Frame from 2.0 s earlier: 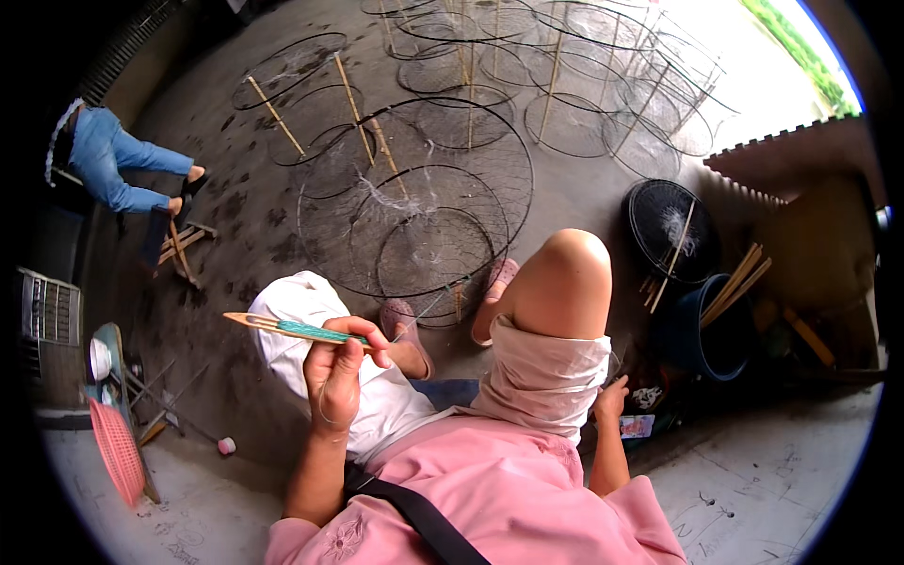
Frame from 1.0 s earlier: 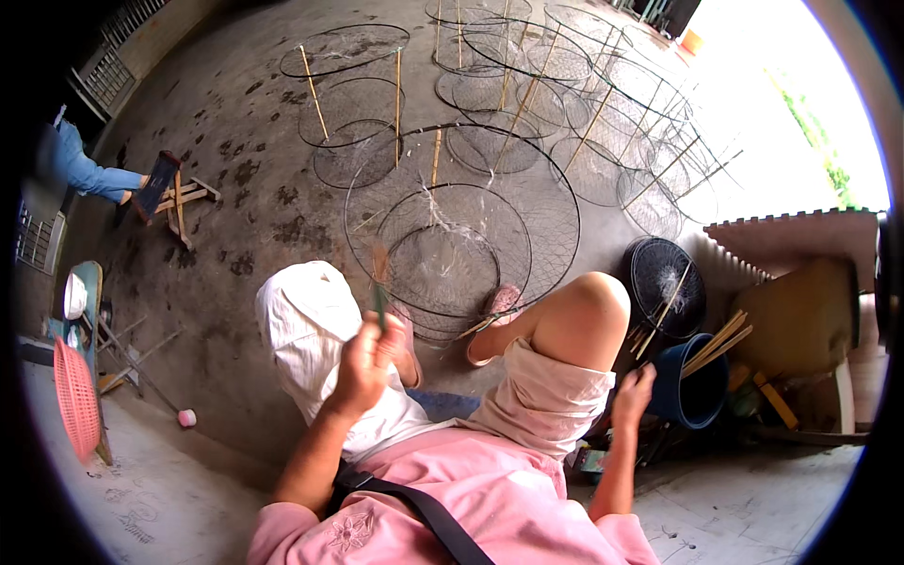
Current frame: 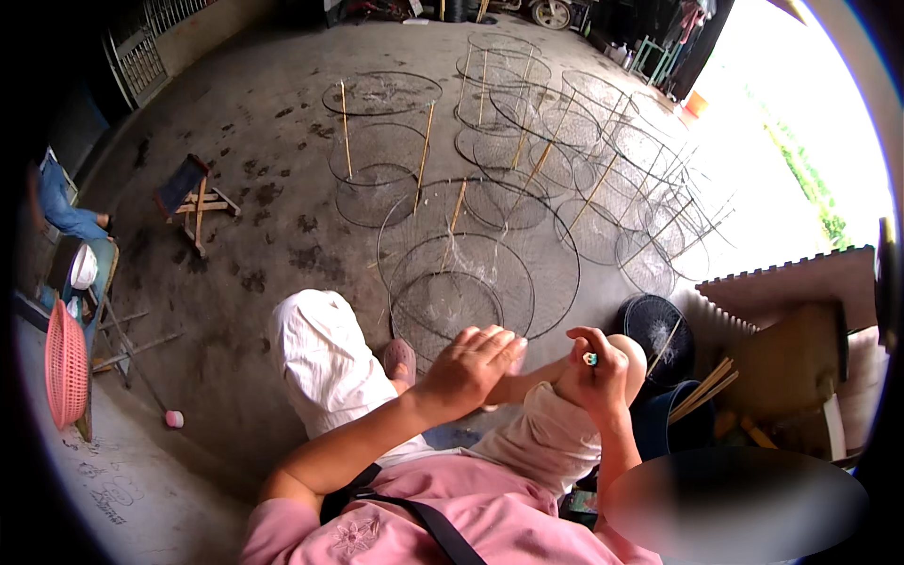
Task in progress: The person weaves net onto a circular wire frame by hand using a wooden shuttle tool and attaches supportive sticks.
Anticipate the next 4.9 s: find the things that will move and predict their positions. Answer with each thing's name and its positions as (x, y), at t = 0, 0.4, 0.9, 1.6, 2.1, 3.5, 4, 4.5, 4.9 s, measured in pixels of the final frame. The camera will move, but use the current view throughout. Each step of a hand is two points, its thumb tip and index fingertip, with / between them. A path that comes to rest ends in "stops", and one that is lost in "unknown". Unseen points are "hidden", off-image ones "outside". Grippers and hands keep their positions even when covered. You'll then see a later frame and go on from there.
wooden netting shuttle with green twine: (590, 360) (579, 352) (559, 363) (584, 381) hidden hidden (462, 342) (464, 323) (406, 354)
round wire-hoop net trap with stick attached: (473, 271) (463, 265) (400, 167) (389, 154) stops
round wire-hoop net trap: (655, 339) (655, 339) (655, 339) (655, 339) (655, 339) (422, 308) (432, 306) (431, 300) (410, 291)
thin bamboo support stick: (660, 350) (660, 350) (660, 350) (660, 350) (652, 359) (427, 316) (486, 344) (477, 324) (454, 325)
left hand: (497, 370)/(517, 339) (484, 347)/(483, 337) (402, 201)/(402, 194) (372, 245)/(375, 230) (380, 261)/(381, 253) (358, 292)/(361, 278) (414, 321)/(416, 316) (385, 321)/(393, 315) (351, 310)/(349, 302)
right hand: (580, 342)/(574, 337) (587, 336)/(590, 334) (578, 345)/(577, 334) (566, 375)/(560, 379) (635, 379)/(640, 377) (541, 379)/(537, 368) (468, 355)/(462, 337) (457, 336)/(442, 299) (425, 349)/(394, 314)

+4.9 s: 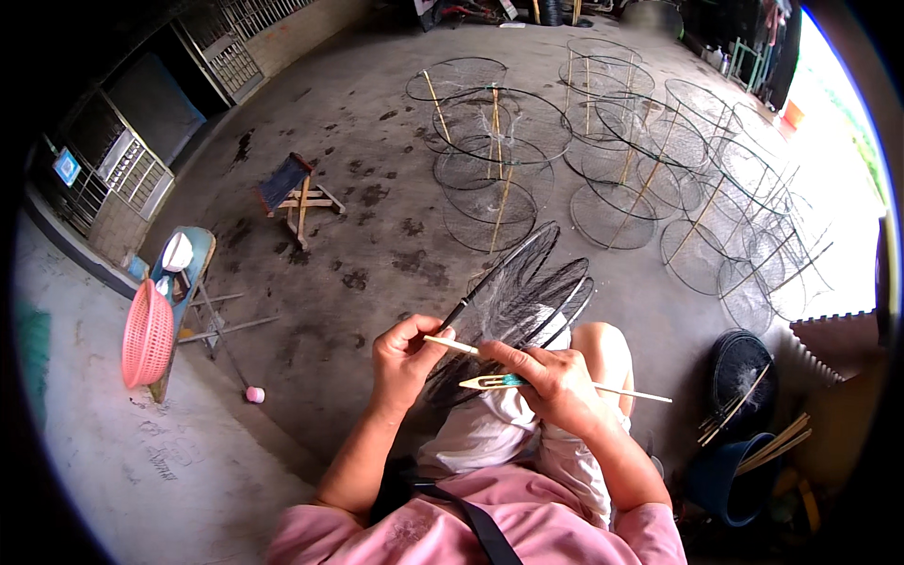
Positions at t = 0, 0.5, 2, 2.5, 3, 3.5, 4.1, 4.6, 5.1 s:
wooden netting shuttle with green twine: (497, 381) (473, 366) (654, 474) (669, 424) (642, 350) (658, 325) (673, 311) (659, 338) (656, 340)
round wire-hoop net trap: (511, 308) (485, 304) (642, 247) (633, 280) (567, 375) (573, 368) (573, 343) (560, 386) (558, 385)
thin bamboo support stick: (548, 369) (545, 364) (665, 312) (685, 353) (639, 342) (605, 333) (608, 263) (611, 307) (611, 311)
left hand: (449, 332)/(448, 324) (409, 329)/(414, 306) (608, 205)/(617, 148) (596, 354)/(605, 324) (553, 320)/(562, 313) (516, 288)/(516, 294) (498, 289)/(504, 295) (499, 318)/(494, 319) (618, 280)/(608, 283)
right hand: (517, 378)/(491, 342) (515, 363)/(474, 322) (627, 464)/(617, 456) (640, 418)/(626, 409) (646, 346)/(645, 318) (639, 329)/(631, 319) (663, 318)/(661, 305) (664, 349)/(665, 354) (660, 356)/(658, 355)

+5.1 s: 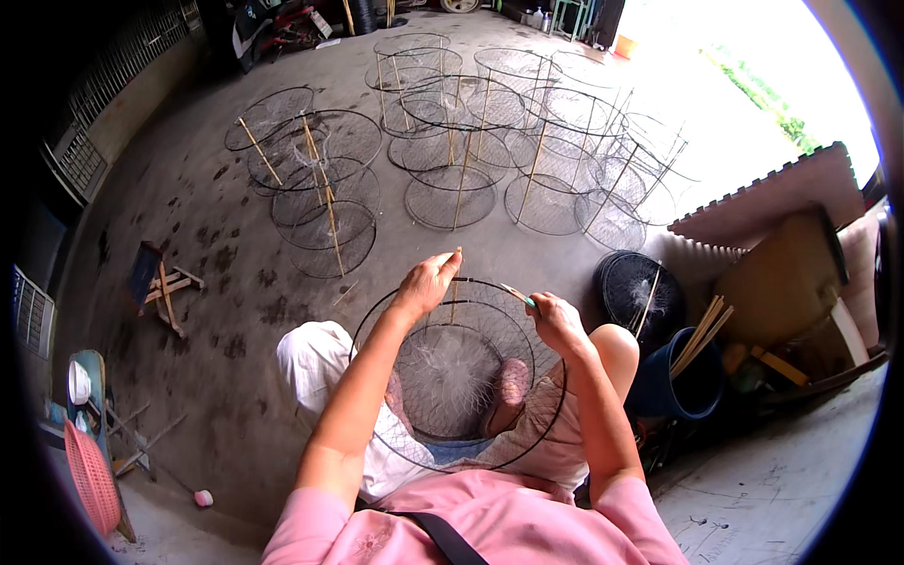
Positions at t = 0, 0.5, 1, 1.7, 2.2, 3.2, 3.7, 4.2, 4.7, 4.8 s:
wooden netting shuttle with green twine: (523, 297) (526, 296) (531, 288) (464, 280) (496, 250) (491, 185) (498, 285) (474, 332) (475, 417) (447, 432)
thin bamboo support stick: (455, 290) (448, 307) (425, 338) (428, 315) (429, 339) (427, 336) (426, 334) (425, 337) (434, 306) (435, 306)
left hand: (457, 257)/(452, 263) (457, 279)/(456, 284) (446, 302)/(443, 295) (443, 278)/(442, 275) (461, 291)/(453, 286) (433, 293)/(435, 282) (434, 298)/(442, 283) (440, 292)/(440, 281) stops
right hand: (533, 309)/(531, 309) (528, 306)/(531, 304) (530, 297)/(533, 293) (473, 292)/(480, 271) (492, 263)/(499, 264) (471, 187)/(466, 176) (489, 275)/(468, 276) (451, 327)/(448, 328) (476, 414)/(455, 419) (463, 435)/(448, 441)

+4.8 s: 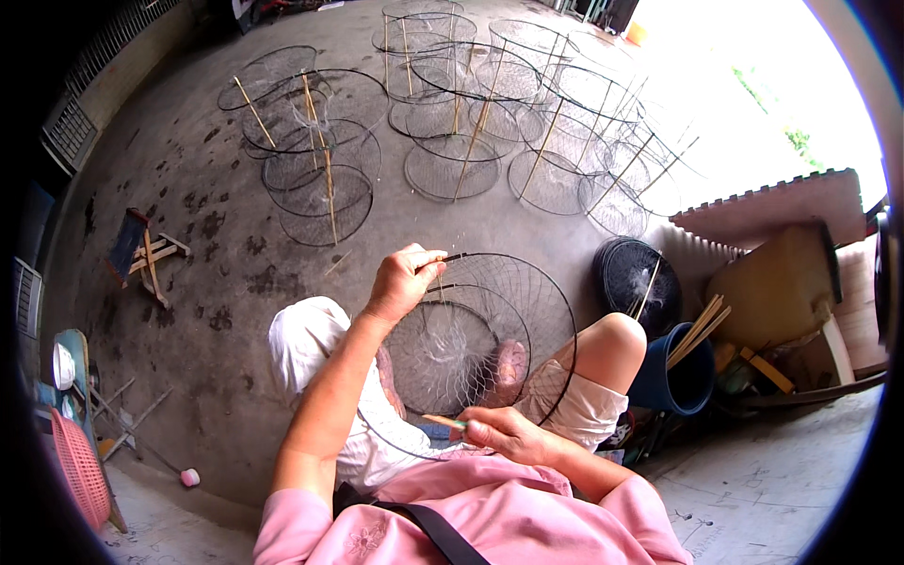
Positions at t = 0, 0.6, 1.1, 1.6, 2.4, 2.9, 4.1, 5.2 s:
wooden netting shuttle with green twine: (452, 422) (436, 276) (440, 229) (480, 302) (470, 263) (480, 396) (434, 222) (431, 255)
thin bamboo support stick: (439, 284) (401, 297) (435, 289) (439, 281) (438, 280) (439, 279) hidden (428, 285)
left hand: (441, 267)/(442, 255) (422, 253)/(425, 234) (446, 262)/(455, 240) (442, 261)/(445, 252) (440, 250)/(441, 243) (437, 240)/(439, 235) (440, 250)/(447, 233) (436, 238)/(438, 233)
right hand: (471, 427)/(451, 431) (439, 299)/(450, 293) (442, 245)/(448, 229) (479, 297)/(470, 299) (461, 267)/(462, 261) (473, 394)/(487, 400) (426, 237)/(431, 226) (442, 243)/(437, 233)

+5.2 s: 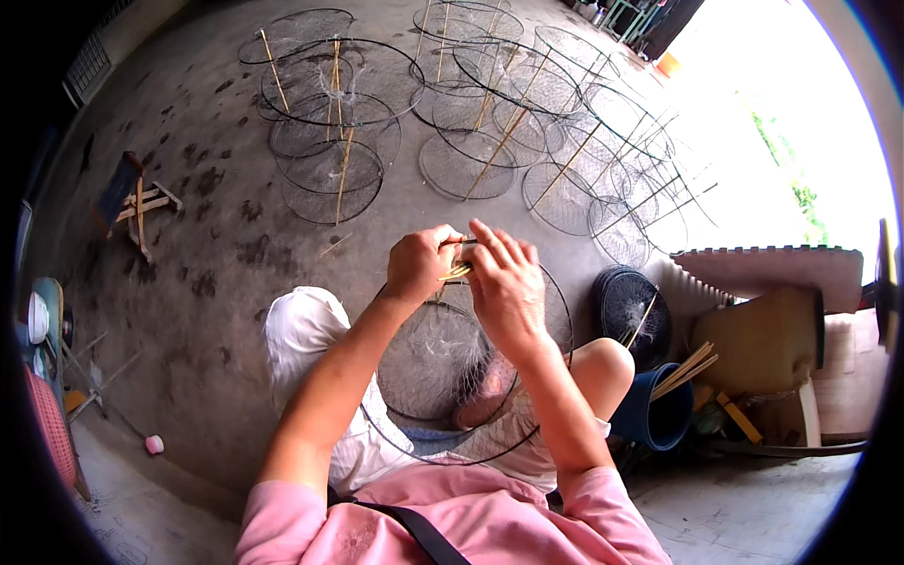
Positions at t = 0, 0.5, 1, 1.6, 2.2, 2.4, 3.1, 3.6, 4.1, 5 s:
wooden netting shuttle with green twine: (459, 270) (501, 319) (469, 251) (473, 232) (502, 283) (481, 280) (479, 292) (502, 319) (557, 357) (463, 218)
thin bamboo support stick: (439, 292) (446, 281) (446, 284) (439, 301) (439, 293) (442, 291) (440, 297) (446, 274) (441, 272) (450, 279)
left hand: (456, 245)/(457, 239) (458, 246)/(458, 241) (457, 258)/(464, 247) (466, 263)/(473, 248) (462, 256)/(465, 245) (463, 255)/(466, 245) (460, 248)/(460, 243) (454, 239)/(456, 232) (443, 240)/(441, 234) (442, 261)/(456, 244)
right hand: (473, 259)/(471, 248) (483, 340)/(492, 347) (462, 273)/(467, 281) (474, 246)/(481, 237) (493, 283)/(497, 283) (487, 304)/(489, 289) (474, 274)/(479, 268) (492, 329)/(487, 339) (574, 356)/(568, 343) (467, 277)/(473, 265)

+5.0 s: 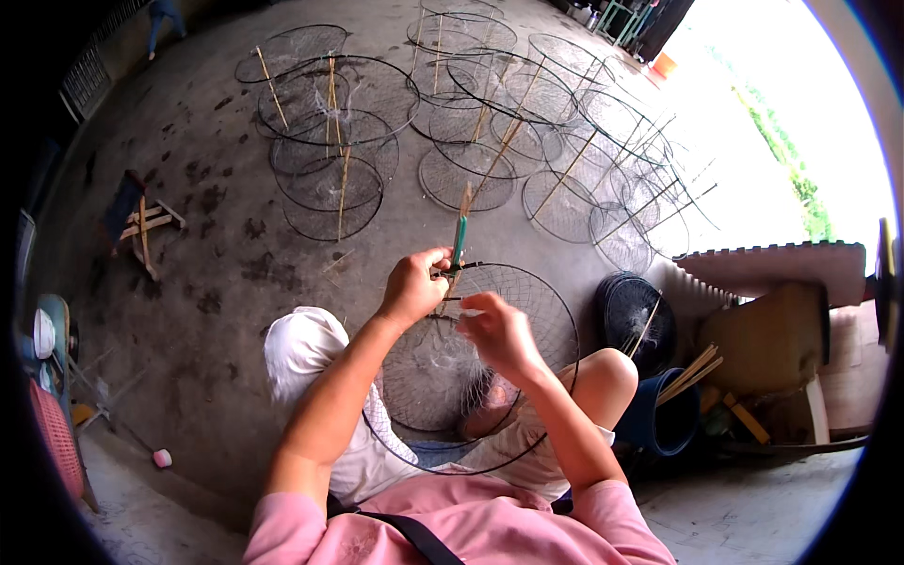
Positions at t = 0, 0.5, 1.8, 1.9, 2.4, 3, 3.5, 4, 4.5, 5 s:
wooden netting shuttle with green twine: (460, 233) (510, 284) (538, 487) (499, 449) (455, 297) (547, 220) (478, 309) (655, 408) (477, 306) (463, 246)
left hand: (441, 276)/(454, 259) (448, 276)/(461, 258) (452, 244)/(453, 236) (451, 247)/(452, 240) (443, 272)/(440, 267) (440, 283)/(458, 262) (435, 281)/(462, 263) (448, 253)/(447, 245) (439, 265)/(435, 261) (447, 277)/(449, 259)
right hand: (465, 292)/(471, 280) (504, 276)/(510, 281) (524, 496)/(530, 508) (509, 460)/(511, 479) (450, 315)/(452, 326) (514, 227)/(507, 237) (476, 320)/(480, 314) (592, 440)/(571, 445) (472, 336)/(474, 350) (463, 273)/(476, 256)

